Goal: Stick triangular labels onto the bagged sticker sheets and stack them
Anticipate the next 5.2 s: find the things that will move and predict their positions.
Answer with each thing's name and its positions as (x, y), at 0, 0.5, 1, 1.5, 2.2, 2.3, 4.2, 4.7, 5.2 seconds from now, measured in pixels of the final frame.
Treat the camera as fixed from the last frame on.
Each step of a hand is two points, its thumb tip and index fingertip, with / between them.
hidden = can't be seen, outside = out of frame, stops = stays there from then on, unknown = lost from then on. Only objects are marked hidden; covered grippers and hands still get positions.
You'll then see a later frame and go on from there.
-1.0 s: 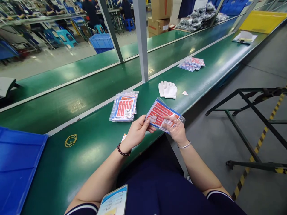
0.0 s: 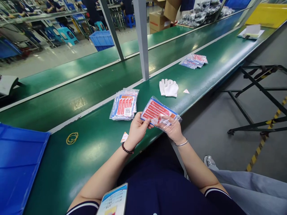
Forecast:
bagged red and blue sticker sheet: (160, 115) (150, 116) (141, 115) (139, 115) (136, 114) (118, 111) (150, 121) (147, 126) (148, 131)
white triangular label: (155, 122) (156, 117) (147, 109) (147, 108) (153, 93) (152, 98) hidden hidden hidden
left hand: (153, 117)/(147, 117) (144, 122)/(141, 122) (141, 125)/(139, 123) (143, 126)/(140, 124) (140, 125)/(136, 123) (128, 123)/(123, 120) unknown
right hand: (157, 125)/(158, 116) (152, 116)/(154, 114) (147, 103)/(150, 104) (148, 102)/(151, 104) (160, 96)/(159, 96) (157, 99)/(158, 101) (151, 113)/(153, 112) (152, 119)/(153, 121) (151, 125)/(153, 128)

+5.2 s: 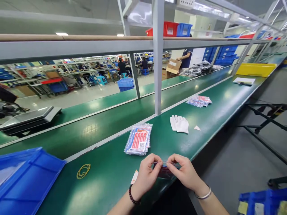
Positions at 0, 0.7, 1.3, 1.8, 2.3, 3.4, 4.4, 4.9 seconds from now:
bagged red and blue sticker sheet: (165, 171) (157, 168) (157, 168) (155, 171) (155, 172) (160, 175) (156, 160) (151, 157)
left hand: (161, 161)/(160, 166) (160, 164)/(154, 161) (160, 167)/(154, 163) (159, 168)/(153, 164) (156, 168)/(152, 164) (159, 169)/(156, 168) (151, 160)/(147, 157) (148, 157)/(144, 153)
right hand: (167, 163)/(169, 168) (161, 165)/(163, 164) (161, 166)/(163, 166) (160, 168)/(162, 167) (160, 168)/(162, 168) (163, 170)/(164, 172) (169, 158)/(171, 154) (167, 160)/(167, 154)

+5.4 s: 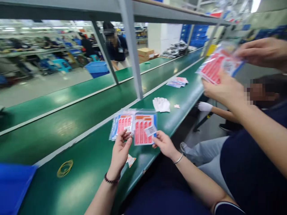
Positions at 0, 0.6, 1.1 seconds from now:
bagged red and blue sticker sheet: (145, 128) (123, 122) (122, 123)
left hand: (130, 136)/(125, 130) (112, 129)/(107, 127) (116, 127)/(107, 122)
right hand: (152, 137)/(153, 136) (132, 126)/(134, 120) (163, 104)/(167, 100)

